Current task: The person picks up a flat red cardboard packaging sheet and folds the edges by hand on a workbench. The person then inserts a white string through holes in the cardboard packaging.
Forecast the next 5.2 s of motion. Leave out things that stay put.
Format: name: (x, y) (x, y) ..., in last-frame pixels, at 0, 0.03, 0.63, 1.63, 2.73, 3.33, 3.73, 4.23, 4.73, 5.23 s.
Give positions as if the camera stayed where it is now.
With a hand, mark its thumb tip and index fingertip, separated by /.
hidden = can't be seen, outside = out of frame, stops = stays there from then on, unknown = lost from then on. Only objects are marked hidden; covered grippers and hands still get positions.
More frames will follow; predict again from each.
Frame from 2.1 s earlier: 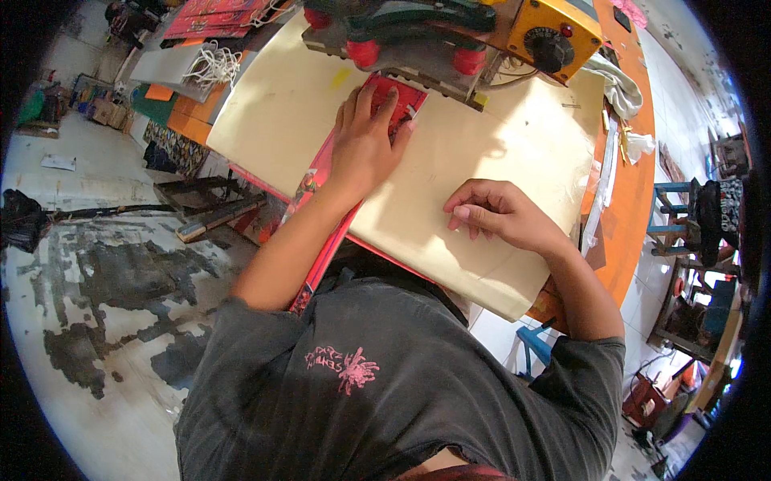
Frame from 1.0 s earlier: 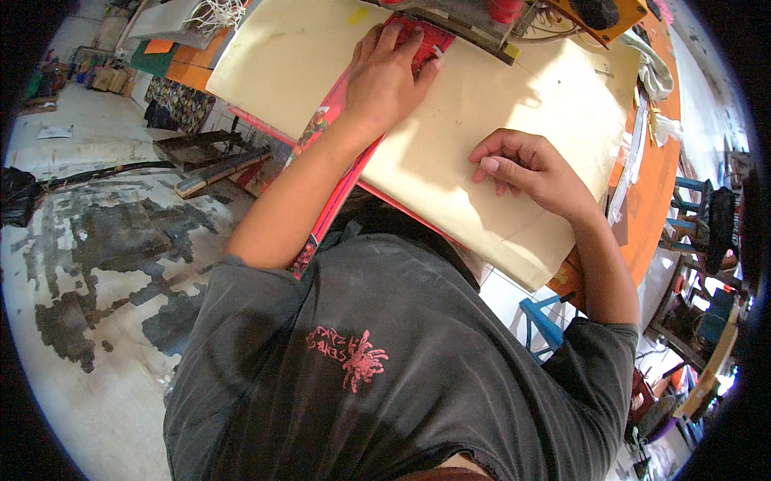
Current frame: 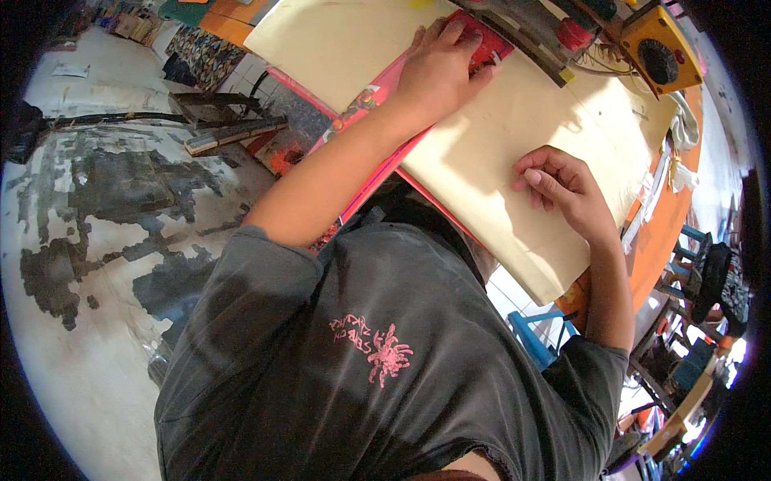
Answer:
left hand: (496, 72)/(479, 38) (495, 72)/(478, 38) (494, 72)/(480, 35) (488, 68)/(470, 30) (492, 73)/(475, 37) (447, 113)/(452, 84) stops
right hand: (530, 173)/(519, 170) (530, 172)/(519, 170) (527, 173)/(518, 170) (528, 173)/(516, 171) (528, 175)/(517, 172) (523, 179)/(511, 175) (518, 190)/(512, 181) stops

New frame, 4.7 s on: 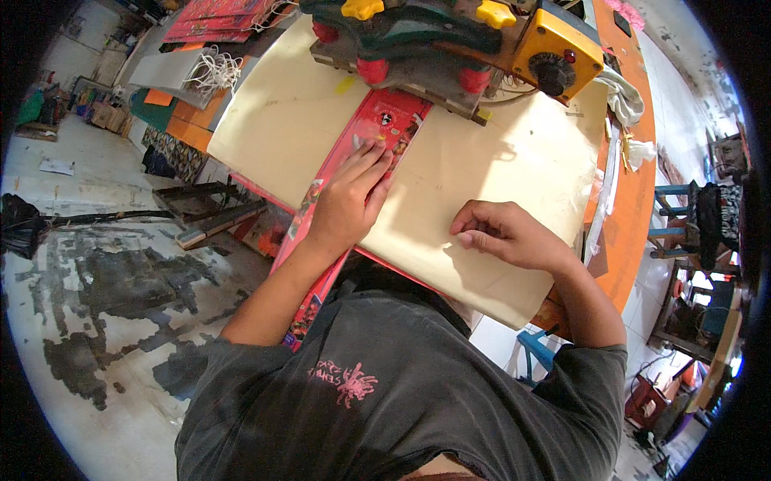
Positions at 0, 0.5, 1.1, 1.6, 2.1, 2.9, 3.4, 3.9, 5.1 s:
long red printed packaging sheet: (333, 214) (332, 211) (331, 211) (332, 210) (333, 211) (342, 217) (359, 195) (372, 197) (379, 200)
left hand: (388, 181)/(389, 158) (389, 182)/(389, 158) (390, 182)/(390, 156) (391, 182)/(390, 157) (392, 179)/(391, 145) (413, 150)/(391, 103) (427, 194)/(426, 136) (427, 234)/(474, 188) (435, 239)/(478, 202)
right hand: (465, 238)/(461, 232) (466, 238)/(462, 233) (466, 238)/(461, 232) (467, 237)/(462, 231) (468, 238)/(463, 232) (467, 237)/(461, 232) (476, 216)/(470, 218) (493, 176)/(493, 174) (509, 171)/(511, 169)

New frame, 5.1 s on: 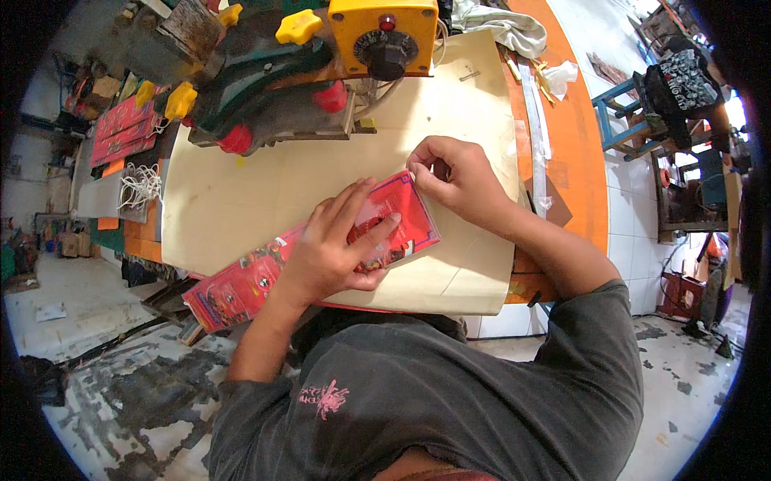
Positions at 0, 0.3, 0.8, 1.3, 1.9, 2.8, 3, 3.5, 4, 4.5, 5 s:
long red printed packaging sheet: (307, 256) (320, 260) (325, 263) (281, 246) (278, 239) (277, 242) (277, 242) (282, 241) stops
thin clear plastic trim strip: hidden hidden hidden (404, 201) (403, 193) (397, 184) (397, 188) (416, 175) (411, 189) (405, 204) (444, 130)
left hand: (378, 265)/(397, 217) (393, 261)/(411, 214) (402, 259)/(417, 206) (351, 247)/(373, 192) (344, 240)/(369, 183) (348, 245)/(371, 189) (345, 247)/(369, 192) (342, 266)/(376, 213) (341, 262)/(374, 210) (336, 270)/(375, 217) (332, 276)/(373, 222)
right hand: (418, 171)/(420, 167) (421, 171)/(432, 161) (419, 163)/(428, 156) (409, 194)/(419, 193) (423, 200)/(417, 194) (421, 206)/(421, 195) (420, 206)/(419, 197) (436, 163)/(441, 152) (426, 152)/(408, 142) (426, 184)/(418, 182) (471, 119)/(471, 124)

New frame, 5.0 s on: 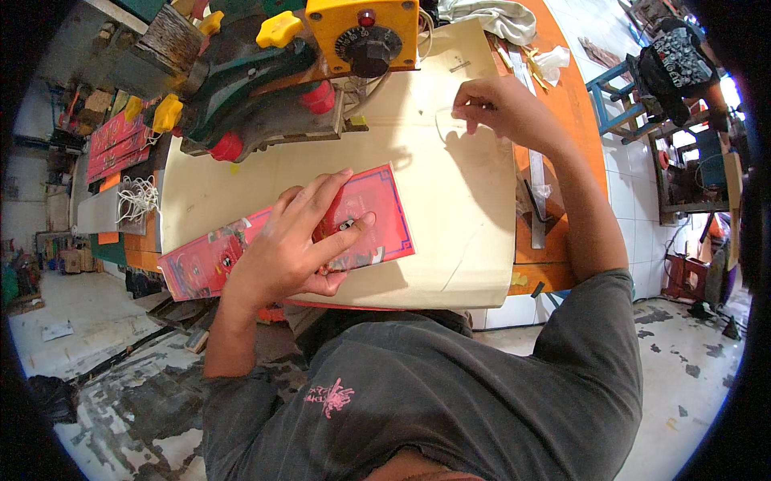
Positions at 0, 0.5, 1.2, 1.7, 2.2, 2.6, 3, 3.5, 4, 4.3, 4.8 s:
long red printed packaging sheet: (281, 240) (284, 238) (291, 228) (292, 229) (295, 229) (297, 249) (294, 240) (281, 237) (268, 271) (219, 284) (182, 304)
thin clear plastic trim strip: (438, 124) (442, 184) (438, 191) (434, 189) hidden hidden hidden hidden hidden hidden hidden
left hand: (332, 277)/(370, 221) (335, 279)/(377, 218) (343, 268)/(380, 216) (347, 278)/(390, 217) (358, 271)/(382, 215) (368, 288)/(401, 240) (354, 279)/(335, 239) (297, 318)/(305, 295) (200, 299)/(210, 261) (158, 312)/(166, 274) (120, 331)/(118, 293)
right hand: (465, 111)/(466, 116) (456, 154)/(450, 154) (436, 175)/(441, 187) (439, 170)/(437, 182) (433, 218)/(435, 215) (413, 199)/(409, 210) (406, 183)/(401, 203) (405, 187)/(390, 205) (405, 233)/(386, 234) (397, 234)/(380, 219) (410, 204)/(400, 175)

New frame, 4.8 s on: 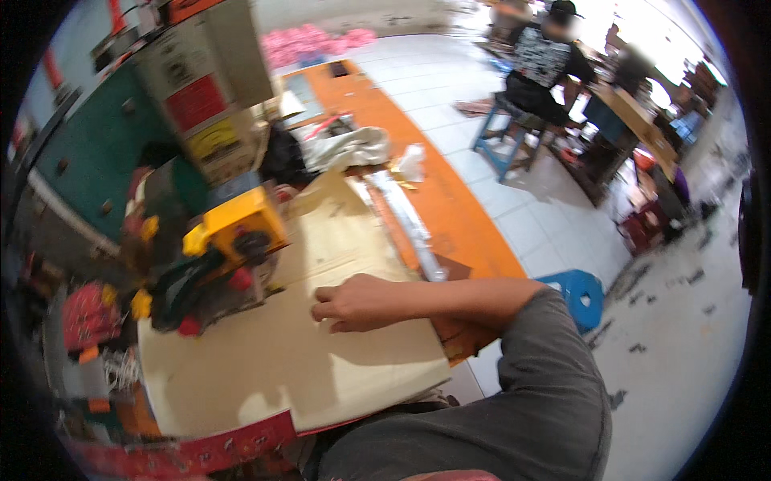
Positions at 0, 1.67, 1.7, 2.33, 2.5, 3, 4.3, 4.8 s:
long red printed packaging sheet: (187, 455) (181, 464) (183, 465) outside outside (166, 421) (264, 423) (263, 427)
thin clear plastic trim strip: hidden hidden hidden (348, 214) (354, 186) hidden hidden hidden
left hand: (136, 474)/(125, 446) outside/(132, 452) outside/(132, 456) outside/(133, 477) outside/(130, 480) (171, 447)/(180, 448) (249, 430)/(250, 426) (242, 410)/(228, 386)
right hand: (342, 333)/(325, 314) (365, 320)/(356, 312) (366, 320)/(356, 313) (356, 203)/(344, 201) (370, 174)/(361, 169) (385, 167)/(381, 167) (370, 191)/(366, 189) (368, 193)/(363, 191)

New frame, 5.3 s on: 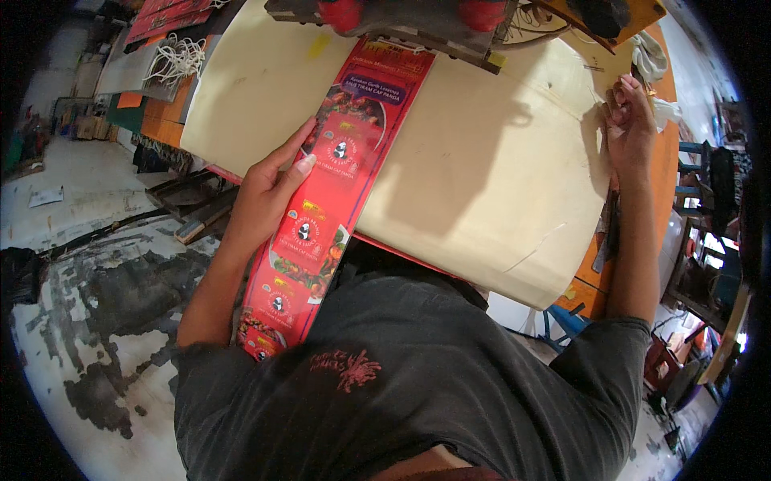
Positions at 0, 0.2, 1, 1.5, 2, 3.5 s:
left hand: (314, 161)/(314, 121) (317, 160)/(316, 120) (321, 157)/(323, 120) (315, 156)/(315, 118) (316, 155)/(316, 117) (272, 210)/(280, 189)
right hand: (630, 86)/(622, 76) (631, 88)/(623, 75) (633, 83)/(626, 76) (631, 78)/(627, 78) (631, 85)/(621, 74) (671, 95)/(664, 80)

